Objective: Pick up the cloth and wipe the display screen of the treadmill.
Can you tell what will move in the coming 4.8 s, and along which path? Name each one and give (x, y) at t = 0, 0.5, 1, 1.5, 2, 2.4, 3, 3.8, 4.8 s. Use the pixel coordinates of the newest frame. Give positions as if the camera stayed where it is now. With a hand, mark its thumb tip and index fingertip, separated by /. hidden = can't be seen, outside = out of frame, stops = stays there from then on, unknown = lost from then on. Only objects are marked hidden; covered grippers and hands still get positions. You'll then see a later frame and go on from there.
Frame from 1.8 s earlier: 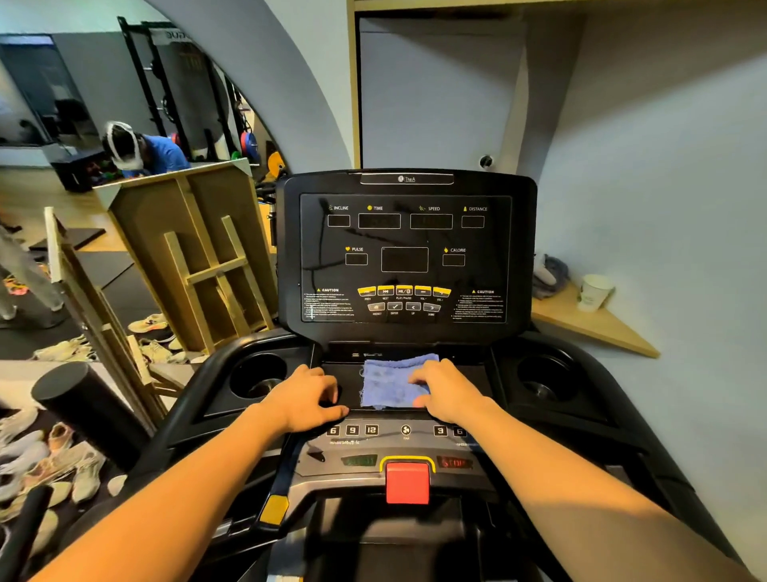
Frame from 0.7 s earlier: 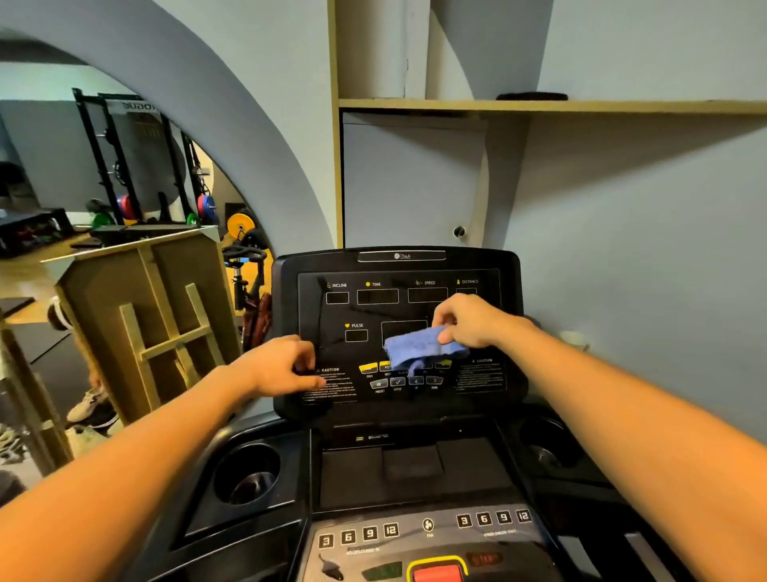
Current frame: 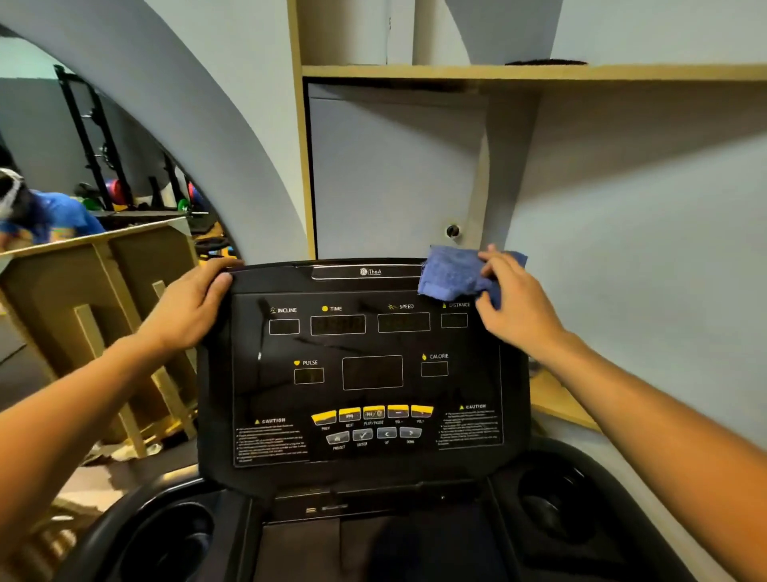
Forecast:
blue cleaning cloth: (470, 274) (473, 279) (482, 350) (484, 440) (474, 441) (454, 443) (378, 453) (253, 466) (247, 320)
left hand: (231, 275)/(248, 269) (227, 275)/(243, 266) (226, 277)/(242, 275) (224, 276)/(238, 269) (224, 273)/(240, 271) (223, 275)/(230, 264) (222, 275)/(231, 266) (223, 278)/(232, 266) (199, 354)/(218, 333)
right hand: (484, 297)/(480, 279) (459, 293)/(469, 252) (474, 379)/(475, 338) (484, 471)/(482, 423) (460, 467)/(463, 429) (436, 464)/(443, 428) (350, 485)/(360, 445) (218, 522)/(225, 460) (220, 349)/(207, 305)

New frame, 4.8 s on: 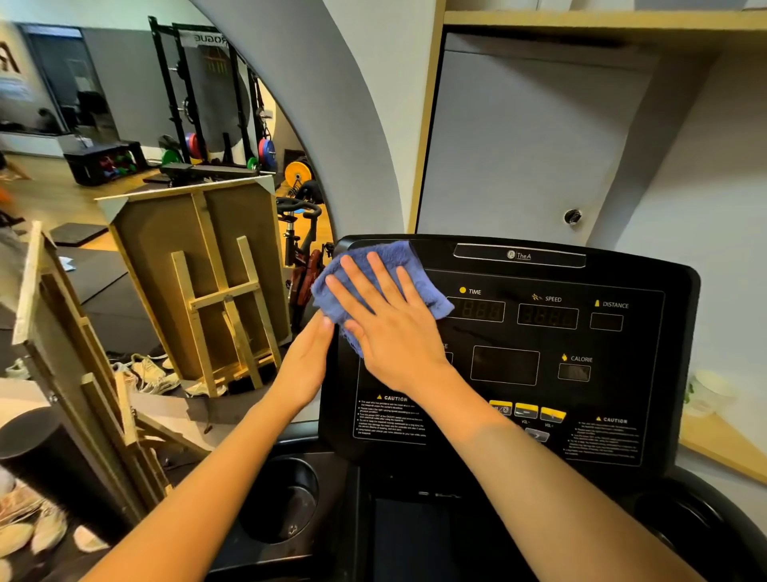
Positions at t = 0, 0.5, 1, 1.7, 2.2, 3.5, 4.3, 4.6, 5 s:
blue cleaning cloth: (378, 292) (401, 269) (519, 262) (596, 297) (591, 389) (508, 429) (437, 414) (432, 375) (440, 326)
left hand: (330, 320)/(343, 301) (335, 324)/(353, 312) (336, 325)/(353, 317) (334, 324)/(354, 321) (336, 324)/(356, 323) (334, 323)/(352, 321) (336, 326)/(354, 318) (335, 325)/(354, 323) (337, 325)/(356, 316)
right hand: (351, 319)/(343, 272) (379, 293)/(372, 246) (486, 280)/(491, 234) (561, 306)/(577, 265) (554, 392)/(570, 353) (462, 442)/(480, 398) (386, 440)/(410, 384) (386, 403)/(405, 348) (399, 347)/(410, 299)

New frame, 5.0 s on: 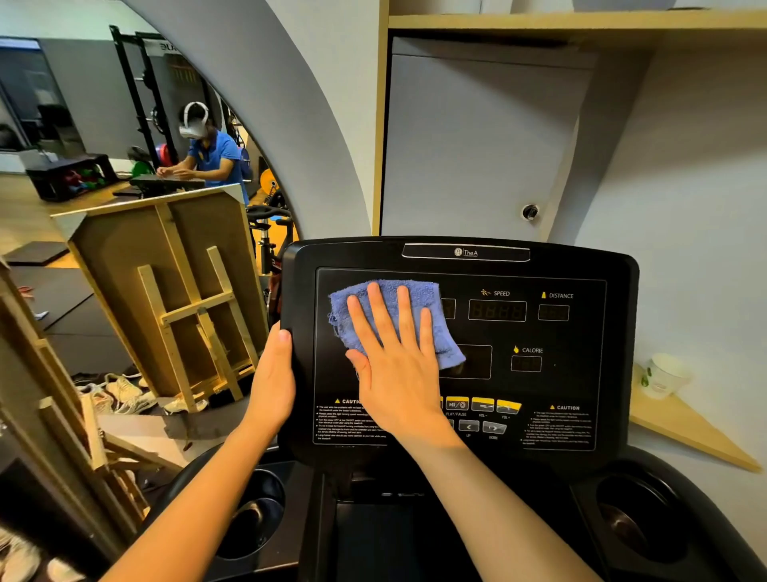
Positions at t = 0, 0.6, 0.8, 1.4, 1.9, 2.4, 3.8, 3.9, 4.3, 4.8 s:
blue cleaning cloth: (393, 326) (462, 319) (498, 321) (589, 327) (608, 370) (600, 435) (617, 344) (618, 324) (613, 290) (490, 274)
right hand: (354, 350)/(362, 301) (424, 335)/(434, 289) (457, 336)/(470, 291) (541, 333)/(567, 291) (565, 376)/(594, 336) (561, 440)/(581, 405) (583, 344)/(612, 308) (585, 320)/(617, 281) (573, 275)/(609, 244) (448, 253)/(479, 217)

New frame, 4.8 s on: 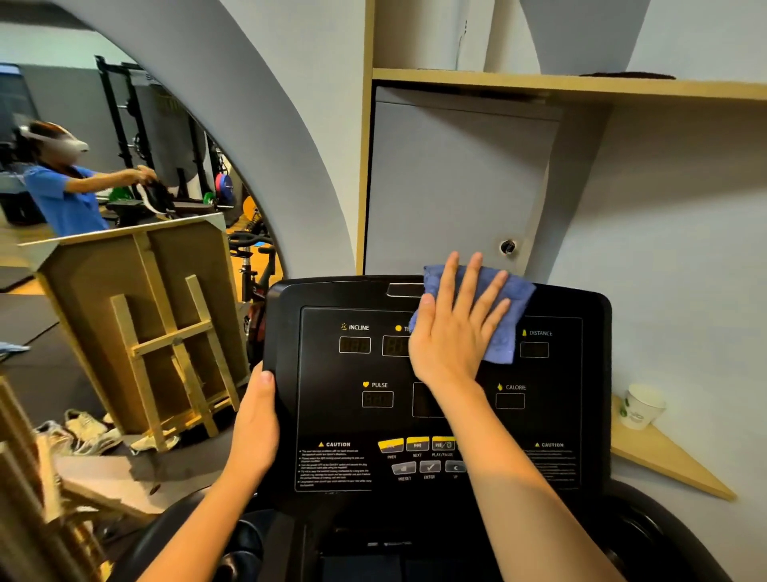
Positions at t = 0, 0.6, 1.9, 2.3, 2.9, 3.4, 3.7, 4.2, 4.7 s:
blue cleaning cloth: (472, 313) (339, 311) (315, 472) (342, 491) (434, 487) (499, 489) (524, 489) (553, 477) (560, 370)
left hand: (271, 374)/(293, 362) (271, 368)/(288, 351) (306, 309)/(284, 266) (303, 310)/(285, 268) (304, 311)/(288, 271) (306, 311)/(292, 273) (304, 310)/(290, 271) (301, 308)/(283, 268) (297, 342)/(277, 295)
right hand: (432, 293)/(461, 258) (289, 316)/(314, 267) (283, 524)/(279, 461) (325, 537)/(320, 474) (421, 542)/(417, 478) (485, 544)/(482, 481) (512, 544)/(513, 479) (539, 503)/(544, 455) (536, 385)/(553, 340)

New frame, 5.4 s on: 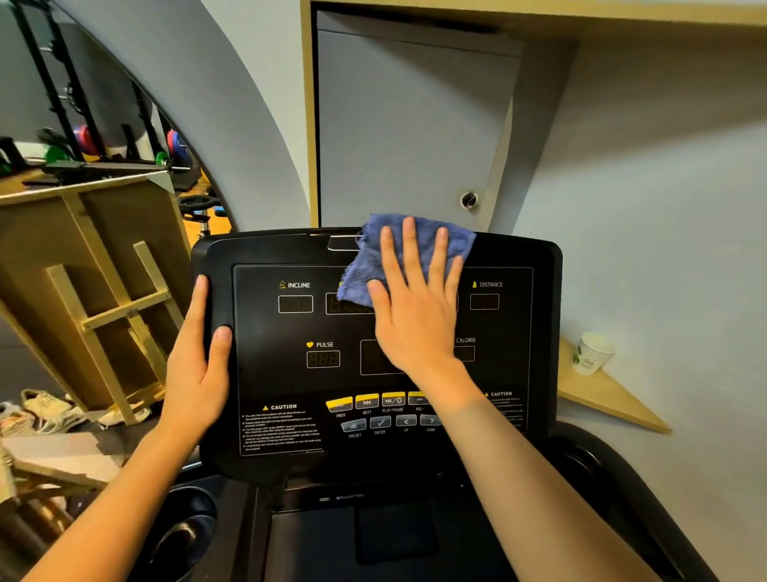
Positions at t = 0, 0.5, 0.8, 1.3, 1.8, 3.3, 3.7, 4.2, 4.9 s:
blue cleaning cloth: (405, 262) (301, 271) (278, 303) (279, 397) (344, 404) (466, 298) (419, 288) (342, 301) (353, 370)
right hand: (378, 278)/(394, 232) (269, 298)/(284, 243) (252, 334)/(258, 278) (259, 430)/(259, 372) (333, 441)/(322, 383) (445, 317)/(457, 271) (394, 309)/(404, 261) (316, 330)/(323, 277) (341, 398)/(339, 350)

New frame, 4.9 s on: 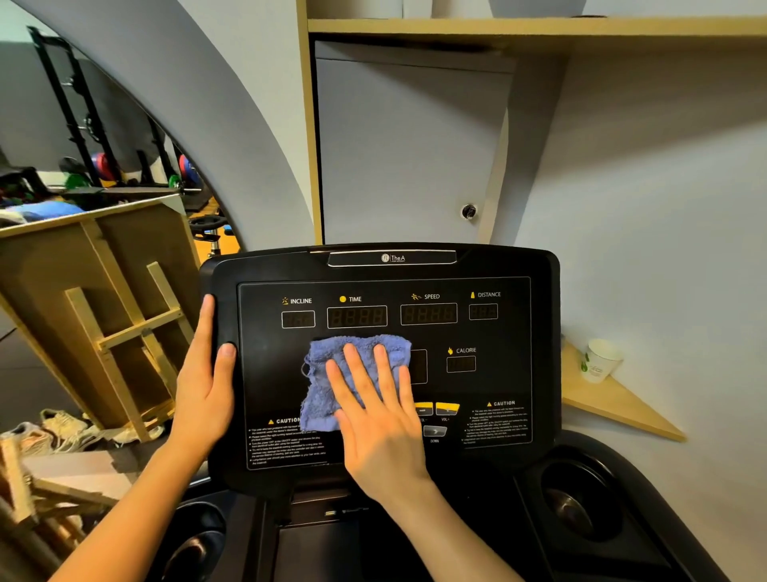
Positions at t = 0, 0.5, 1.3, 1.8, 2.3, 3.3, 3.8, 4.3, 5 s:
blue cleaning cloth: (356, 383) (439, 377) (528, 355) (648, 386) (720, 459) (248, 252) (228, 314) (239, 410) (254, 498)
left hand: (230, 343)/(204, 298) (231, 345)/(205, 297) (217, 419)/(198, 368) (168, 490)/(163, 424) (156, 581)/(157, 497) unknown
right hand: (345, 410)/(341, 362) (425, 401)/(424, 351) (534, 378)/(522, 343) (653, 433)/(640, 374) (727, 520)/(711, 442) (266, 278)/(239, 233) (243, 344)/(212, 302) (262, 438)/(219, 397) (268, 529)/(236, 499)

